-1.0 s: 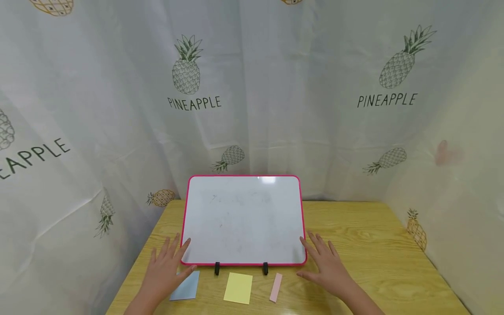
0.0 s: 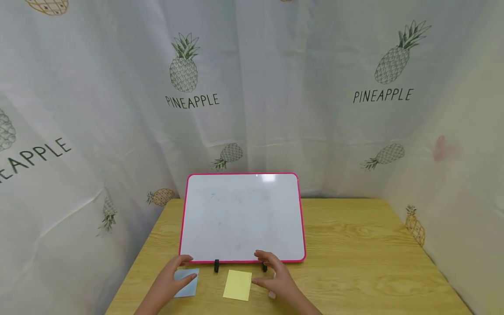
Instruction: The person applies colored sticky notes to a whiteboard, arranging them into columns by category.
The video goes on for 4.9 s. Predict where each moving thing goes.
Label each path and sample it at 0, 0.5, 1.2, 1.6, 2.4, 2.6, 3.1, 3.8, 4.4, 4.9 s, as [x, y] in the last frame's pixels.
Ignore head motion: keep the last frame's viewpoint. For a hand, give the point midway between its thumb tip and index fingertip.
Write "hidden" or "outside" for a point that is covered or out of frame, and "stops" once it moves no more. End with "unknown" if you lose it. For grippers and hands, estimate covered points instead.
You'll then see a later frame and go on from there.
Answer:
blue sticky note pad: [186, 283] [186, 283] [192, 280] [196, 279] [199, 289] stops
blue sticky note: [186, 283] [186, 283] [192, 279] [196, 279] [200, 287] [202, 289] [202, 285] [200, 278] [200, 276] [201, 272]
left hand: [193, 272] [187, 282] [198, 291] [200, 293] [199, 300] [201, 302] [201, 298] [198, 286] [197, 284] [193, 285]
right hand: [254, 270] [222, 283] [207, 289] [209, 289] [210, 298] [206, 304] [203, 301] [208, 292] [206, 288] [209, 281]

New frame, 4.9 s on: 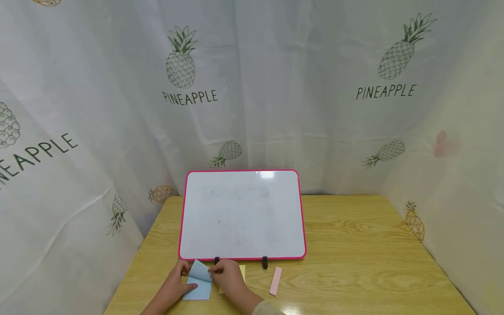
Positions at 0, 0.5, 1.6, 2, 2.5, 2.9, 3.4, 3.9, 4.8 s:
blue sticky note: [200, 271] [204, 269] [207, 265] [208, 265] [208, 264] [208, 263] [208, 260] [209, 250] [209, 218]
left hand: [192, 283] [197, 286] [198, 285] [198, 285] [199, 283] [200, 283] [200, 282] [199, 282] [190, 228]
right hand: [208, 279] [211, 275] [215, 270] [216, 268] [216, 267] [216, 265] [217, 262] [219, 251] [219, 219]

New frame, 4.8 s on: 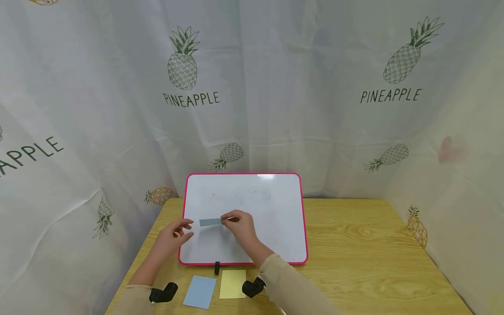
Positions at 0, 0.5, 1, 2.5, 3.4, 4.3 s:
blue sticky note: [210, 222] [207, 201] [202, 189] stops
left hand: [191, 232] [185, 205] [186, 192] [195, 193] stops
right hand: [220, 223] [214, 209] [208, 197] [205, 198] [198, 199] [207, 199]

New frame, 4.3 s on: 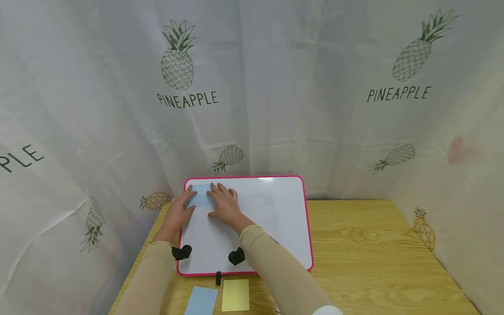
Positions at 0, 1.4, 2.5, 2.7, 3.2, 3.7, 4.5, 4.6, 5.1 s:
left hand: [193, 201] [185, 239] [201, 305] [203, 311] outside [201, 312] stops
right hand: [206, 205] [206, 236] [210, 295] [208, 301] [209, 308] [208, 313] [205, 314] [205, 313] [207, 308]

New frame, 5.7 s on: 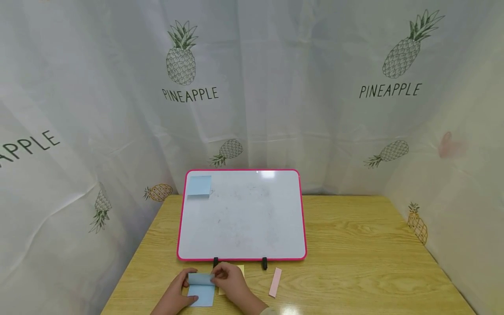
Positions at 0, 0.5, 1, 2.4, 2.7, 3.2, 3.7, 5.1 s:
blue sticky note: [201, 279] [203, 278] [206, 275] [207, 271] [207, 269] [207, 267] [207, 265] [214, 240]
right hand: [209, 283] [209, 283] [210, 282] [211, 274] [211, 272] [211, 268] [212, 267] [224, 242]

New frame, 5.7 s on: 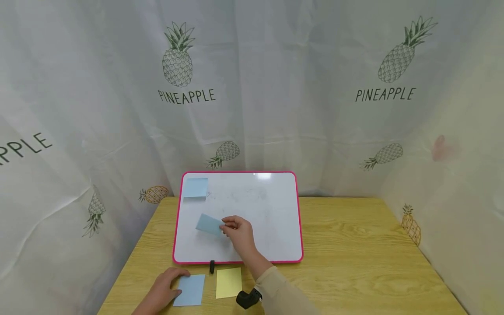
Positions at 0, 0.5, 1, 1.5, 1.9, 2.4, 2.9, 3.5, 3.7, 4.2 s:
blue sticky note: [209, 225] [200, 213] [194, 210] [191, 212] stops
left hand: [184, 289] [177, 278] [170, 230] [177, 216] [180, 214] [183, 214] stops
right hand: [219, 227] [208, 216] [200, 219] [196, 220] [195, 221] [195, 223] [195, 223] [190, 218] [189, 217] [194, 217]

